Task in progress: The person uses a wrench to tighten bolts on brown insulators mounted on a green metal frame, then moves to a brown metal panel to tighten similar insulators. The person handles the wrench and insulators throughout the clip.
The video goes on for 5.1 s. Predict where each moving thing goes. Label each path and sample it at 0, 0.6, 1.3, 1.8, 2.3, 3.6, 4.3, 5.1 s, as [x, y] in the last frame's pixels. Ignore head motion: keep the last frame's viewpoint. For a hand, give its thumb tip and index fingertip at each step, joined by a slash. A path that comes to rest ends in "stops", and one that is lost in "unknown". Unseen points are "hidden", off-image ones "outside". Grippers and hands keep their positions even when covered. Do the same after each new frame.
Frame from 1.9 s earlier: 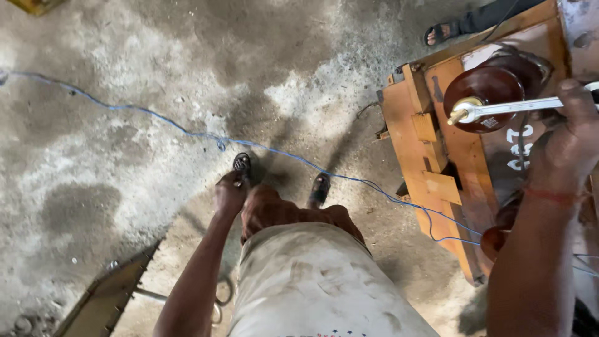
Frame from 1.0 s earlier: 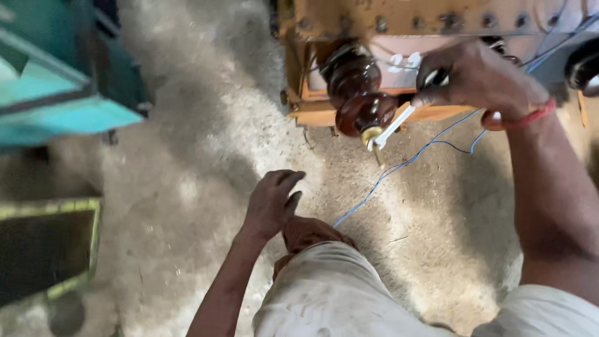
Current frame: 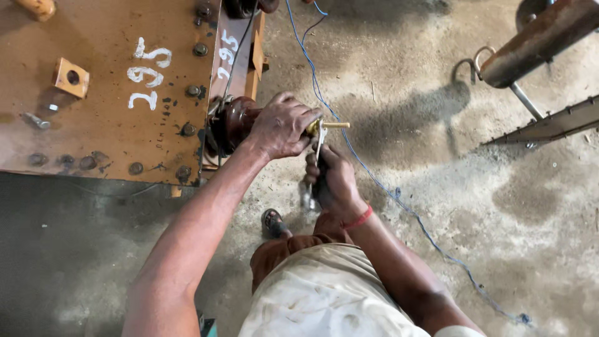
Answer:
silver open-ended wrench: [315, 164] [344, 109] [295, 175] [339, 101] [335, 101] [330, 87] [320, 164] [337, 99]
left hand: [315, 140]/[320, 113] [307, 148]/[311, 121] [300, 143]/[305, 120] [309, 148]/[309, 120] stops
right hand: [322, 141]/[314, 142] [332, 124]/[334, 119] [311, 157]/[300, 165] [328, 121]/[331, 119] [322, 121]/[331, 119] [323, 112]/[328, 109] [314, 132]/[311, 147] [322, 123]/[331, 122]

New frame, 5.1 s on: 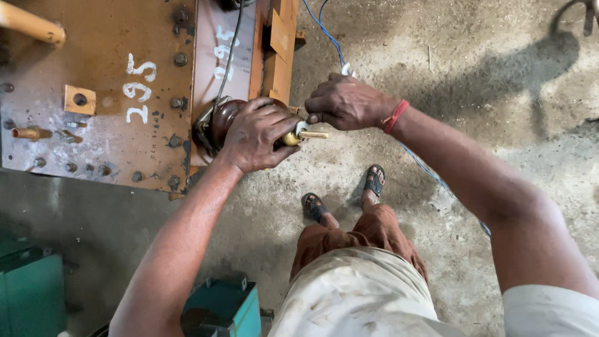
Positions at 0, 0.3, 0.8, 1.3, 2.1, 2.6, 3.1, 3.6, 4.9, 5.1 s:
silver open-ended wrench: [324, 98] [285, 188] [331, 101] [297, 193] [300, 168] [336, 109] [295, 174] [330, 96] [315, 93] [318, 127]
right hand: [304, 128]/[321, 123] [297, 176]/[292, 188] [318, 124]/[336, 115] [303, 171]/[300, 185] [298, 145]/[291, 158] [323, 127]/[338, 123] [307, 154]/[301, 177] [315, 125]/[332, 111] [307, 126]/[324, 104] [306, 130]/[315, 137]

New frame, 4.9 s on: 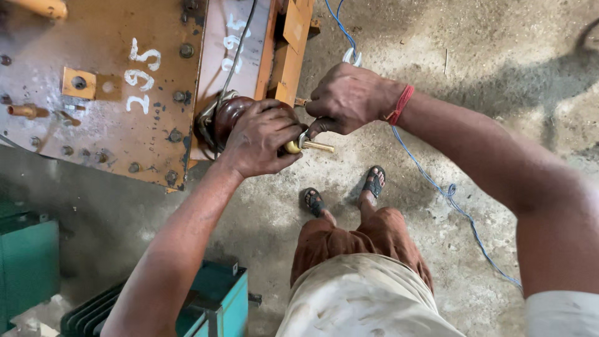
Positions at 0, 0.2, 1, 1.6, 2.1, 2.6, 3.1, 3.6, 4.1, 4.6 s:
silver open-ended wrench: [328, 99] [327, 135] [449, 256] [557, 307] outside outside outside outside outside outside
left hand: [299, 157]/[299, 133] [302, 156]/[305, 131] [294, 139]/[288, 119] [300, 114]/[294, 109] unknown
right hand: [315, 133]/[336, 112] [314, 138]/[322, 144] [440, 254]/[449, 255] [546, 292]/[539, 298] outside outside outside outside outside outside

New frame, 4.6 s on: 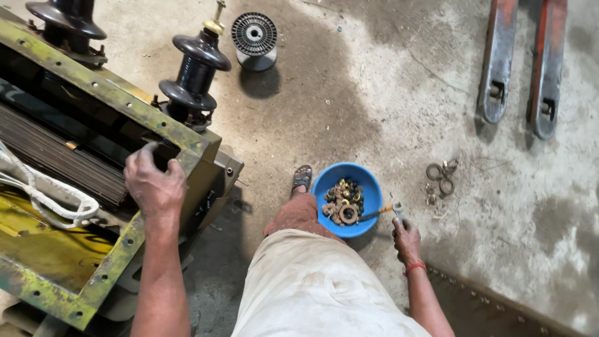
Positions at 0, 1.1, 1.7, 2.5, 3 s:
silver open-ended wrench: [401, 219] [224, 20] [216, 7] stops
left hand: [172, 157]/[156, 141] [221, 53]/[201, 33] [218, 58]/[202, 44] stops
right hand: [393, 218]/[392, 226] [221, 28]/[212, 19] [210, 18]/[216, 23] [211, 20]/[225, 23] [207, 18]/[224, 27]

